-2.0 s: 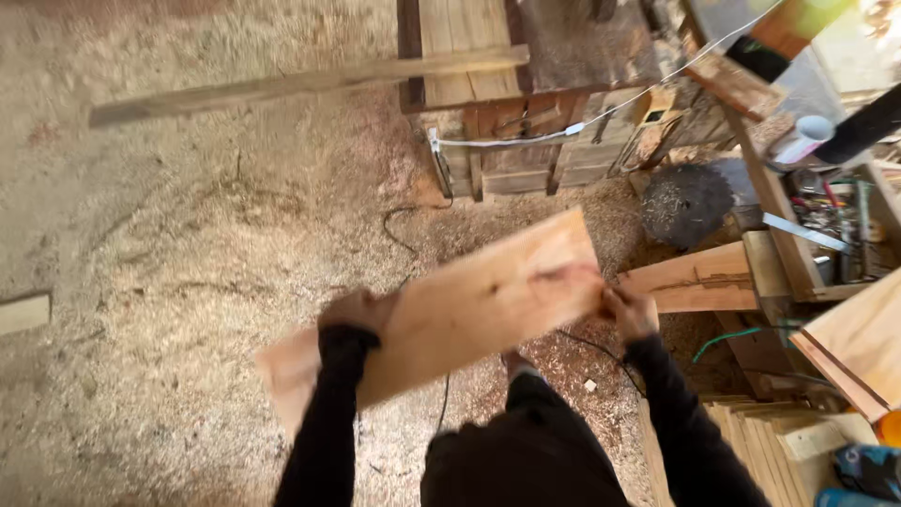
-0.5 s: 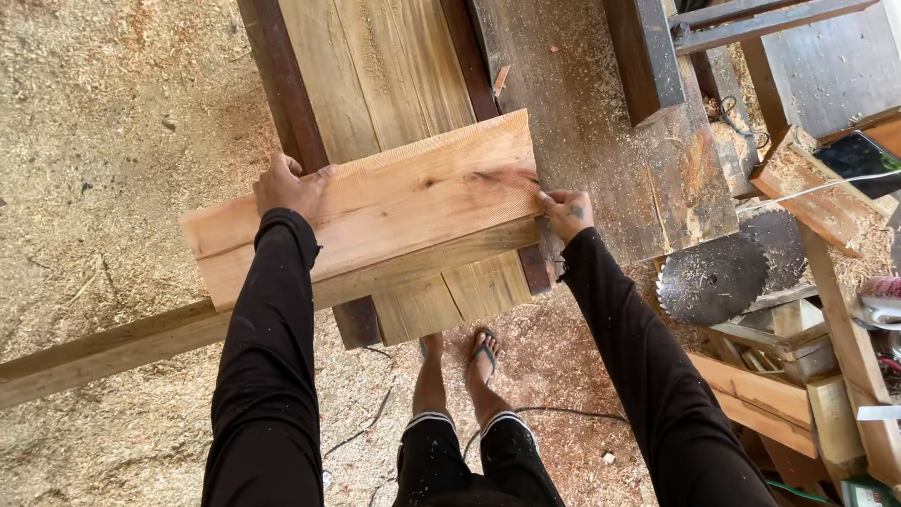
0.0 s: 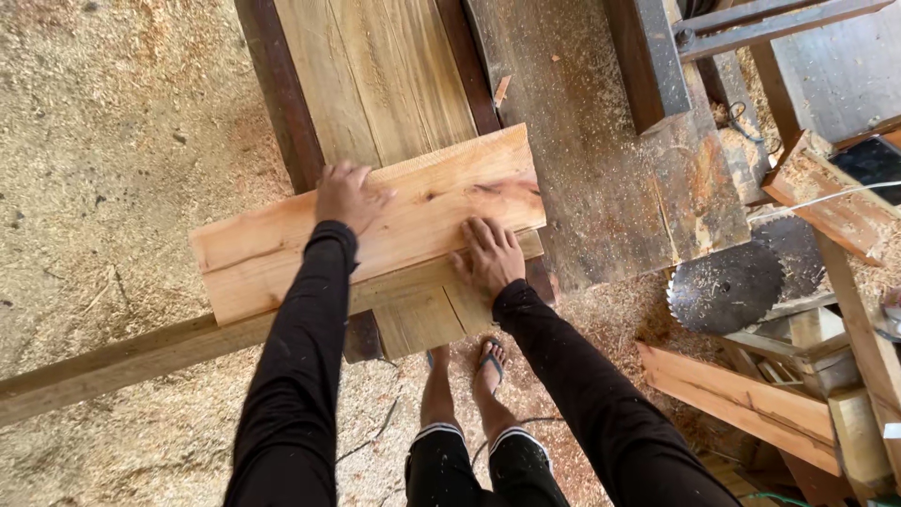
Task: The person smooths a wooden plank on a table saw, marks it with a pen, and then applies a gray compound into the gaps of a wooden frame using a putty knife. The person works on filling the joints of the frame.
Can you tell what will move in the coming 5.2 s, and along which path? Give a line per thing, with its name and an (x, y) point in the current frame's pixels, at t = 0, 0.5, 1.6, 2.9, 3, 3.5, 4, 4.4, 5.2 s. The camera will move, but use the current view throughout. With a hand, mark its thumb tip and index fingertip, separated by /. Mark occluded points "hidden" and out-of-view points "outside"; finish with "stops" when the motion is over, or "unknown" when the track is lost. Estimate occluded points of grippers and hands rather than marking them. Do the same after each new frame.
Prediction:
pinkish wooden plank: (377, 221) (371, 204) (374, 195) (370, 185) (370, 185) (371, 181) (368, 191) stops
wooden saw sled with long fence: (387, 127) (383, 112) (384, 100) (379, 91) (379, 91) (379, 87) (389, 94) stops
left hand: (389, 190)/(364, 172) (389, 156)/(371, 151) (389, 149)/(371, 145) (387, 142)/(370, 133) (386, 142)/(369, 133) (385, 139)/(369, 132) (391, 146)/(372, 143) stops
right hand: (455, 254)/(467, 227) (451, 229)/(456, 205) (452, 222)/(456, 197) (449, 213)/(453, 196) (449, 212)/(452, 195) (448, 210)/(451, 193) (509, 191)/(522, 185) (526, 178)/(527, 182) (525, 177)/(537, 174)

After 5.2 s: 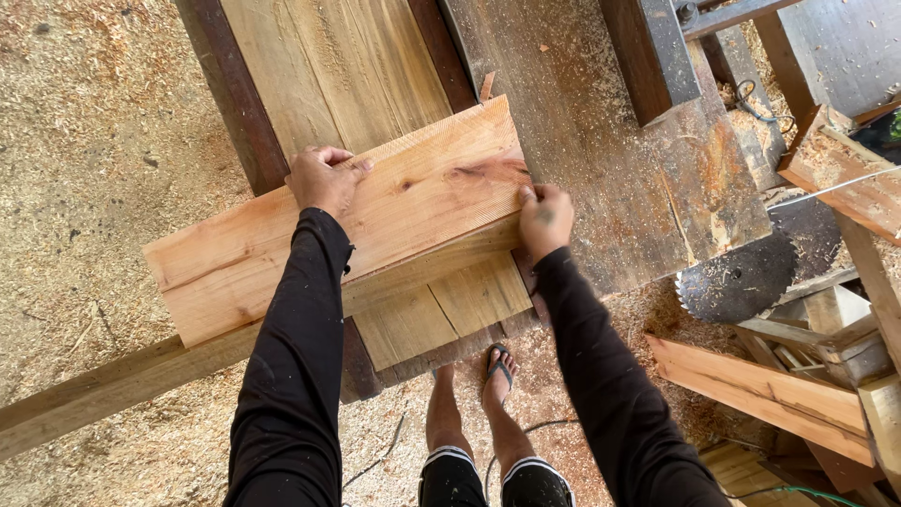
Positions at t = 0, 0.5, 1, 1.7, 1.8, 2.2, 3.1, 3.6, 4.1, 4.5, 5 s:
pinkish wooden plank: (346, 218) (352, 219) (349, 214) (337, 202) (335, 196) (320, 172) (300, 131) (343, 242) (438, 263) (481, 348) outside
wooden saw sled with long fence: (363, 113) (368, 111) (368, 104) (346, 79) (341, 73) (323, 40) (303, 4) (348, 106) stops
left hand: (372, 166)/(351, 163) (371, 162)/(349, 159) (373, 159)/(352, 157) (366, 144)/(347, 141) (364, 139)/(345, 136) (356, 112)/(336, 110) (334, 70)/(314, 71) (381, 180)/(345, 173) (451, 240)/(386, 254) (430, 419)/(401, 430) outside
right hand: (524, 189)/(536, 184) (412, 246)/(424, 221) (415, 244)/(422, 218) (411, 230)/(414, 202) (410, 225)/(411, 198) (400, 199)/(401, 171) (381, 155)/(382, 131) (525, 307)/(519, 291) (725, 253)/(692, 258) (710, 276)/(683, 291) outside

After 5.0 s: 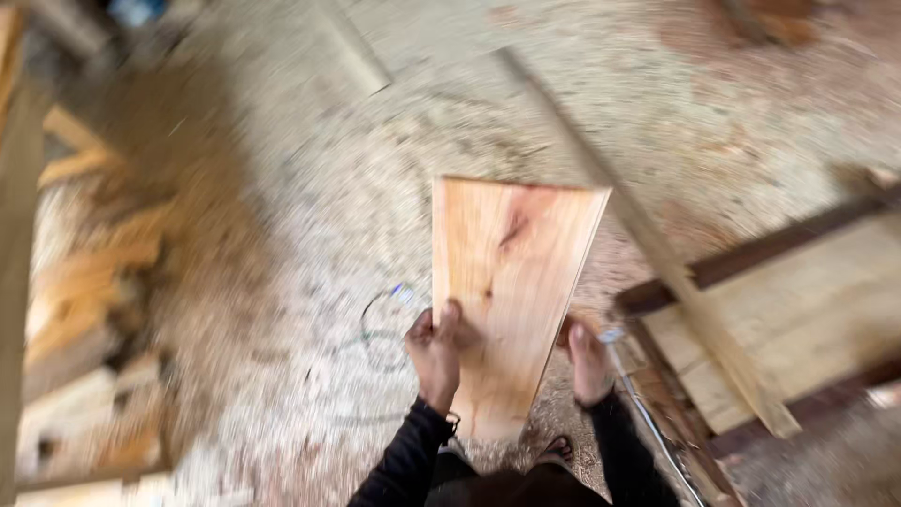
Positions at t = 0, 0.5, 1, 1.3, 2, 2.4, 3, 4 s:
pinkish wooden plank: (504, 296) (116, 439) outside outside outside outside outside outside
left hand: (449, 305)/(454, 325) outside outside outside outside outside outside outside
right hand: (565, 331)/(550, 341) (177, 344)/(220, 355) outside/(29, 454) outside outside outside outside outside

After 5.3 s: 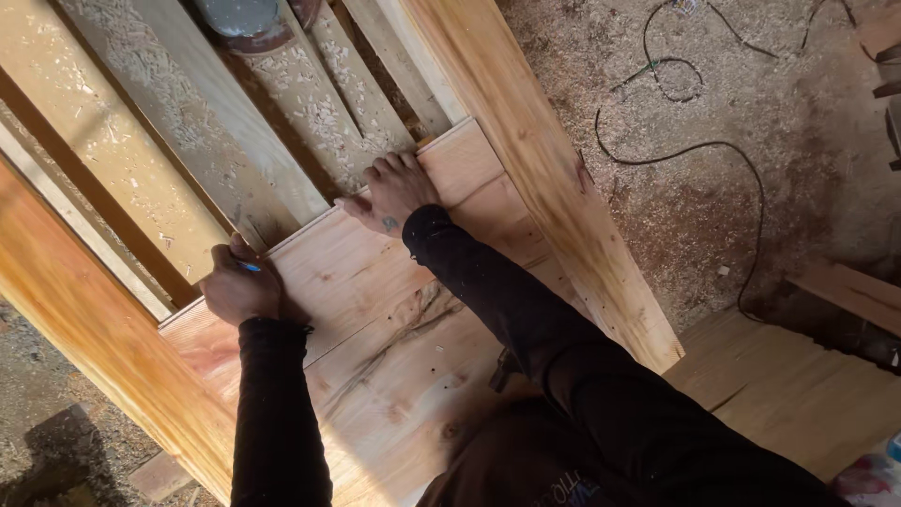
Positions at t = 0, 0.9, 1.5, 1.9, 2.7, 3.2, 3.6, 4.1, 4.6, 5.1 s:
pinkish wooden plank: (338, 262) (352, 267) (361, 264) (359, 258) (361, 255) (359, 260) (356, 259) (355, 261) (350, 264) (366, 264)
blue ballpoint pen: (245, 262) (196, 300) (103, 245) outside (111, 335) (228, 250) (279, 216) (270, 221) (441, 118) (331, 169)
left hand: (238, 238)/(243, 264) (183, 268)/(182, 259) (106, 251)/(107, 263) (6, 309)/outside (115, 324)/(122, 327) (226, 246)/(231, 248) (291, 211)/(289, 212) (286, 210)/(287, 211) (454, 116)/(451, 109) (342, 161)/(335, 156)
right hand: (345, 206)/(377, 184) (366, 216)/(368, 175) (365, 222)/(366, 184) (363, 218)/(366, 181) (365, 218)/(367, 181) (365, 218)/(367, 180) (364, 217)/(366, 177) (364, 217)/(367, 176) (368, 220)/(375, 176) (378, 219)/(378, 179)

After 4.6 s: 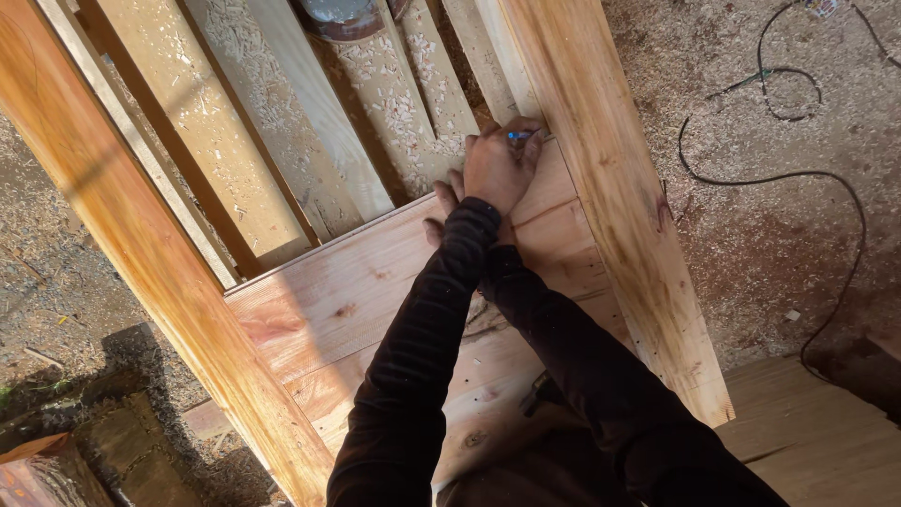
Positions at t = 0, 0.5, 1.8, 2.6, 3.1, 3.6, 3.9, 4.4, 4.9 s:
pinkish wooden plank: (405, 265) (420, 267) (396, 279) (462, 489) outside outside (394, 494) (421, 466) (445, 497)
blue ballpoint pen: (524, 135) (403, 178) (302, 251) (379, 467) (405, 455) (382, 458) (393, 412) (435, 381) (447, 387)
claw hammer: (542, 393) (542, 393) (542, 393) (542, 393) (542, 393) (627, 385) (687, 356) (557, 333) (560, 323)
left hand: (538, 138)/(537, 129) (416, 173)/(410, 167) (332, 248)/(314, 251) (417, 462)/(395, 459) (443, 459)/(413, 452) (418, 455)/(388, 452) (414, 425)/(405, 412) (453, 390)/(442, 379) (581, 388)/(570, 375)
right hand: (429, 224)/(444, 180) (439, 224)/(447, 184) (442, 225)/(474, 176) (492, 413)/(539, 385) (577, 400)/(596, 386) (639, 413)/(657, 393) (682, 392)/(704, 385) (589, 350)/(585, 326) (610, 340)/(593, 316)

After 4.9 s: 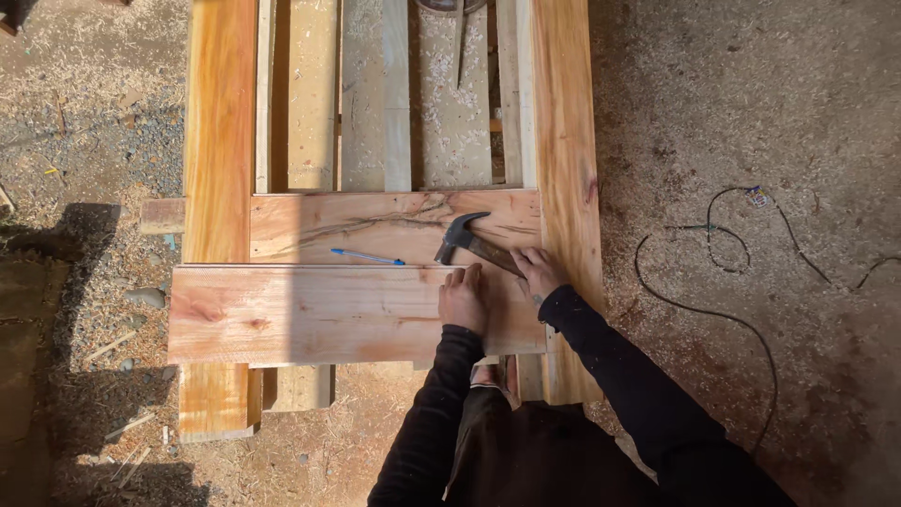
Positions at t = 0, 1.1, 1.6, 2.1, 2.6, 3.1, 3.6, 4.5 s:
pinkish wooden plank: (331, 314) (380, 279) stops
claw hammer: (486, 249) (506, 247) stops
thin wooden applicator stick: (459, 39) (459, 39) (461, 13) (465, 22) outside (570, 44) (583, 57) (495, 91)
round palette with gray compound: (452, 4) (452, 4) (452, 4) outside outside (524, 33) (522, 36) (482, 56)
left hand: (482, 284)/(477, 270) (537, 157)/(531, 156) (466, 38)/(454, 42) (468, 28)/(462, 30) outside (574, 50)/(558, 40) (587, 63)/(568, 50) (511, 94)/(494, 104)
right hand: (520, 287)/(513, 256) (679, 146)/(663, 136) outside outside/(483, 10) outside (564, 4)/(555, 15) (566, 8)/(558, 20) (523, 18)/(503, 28)

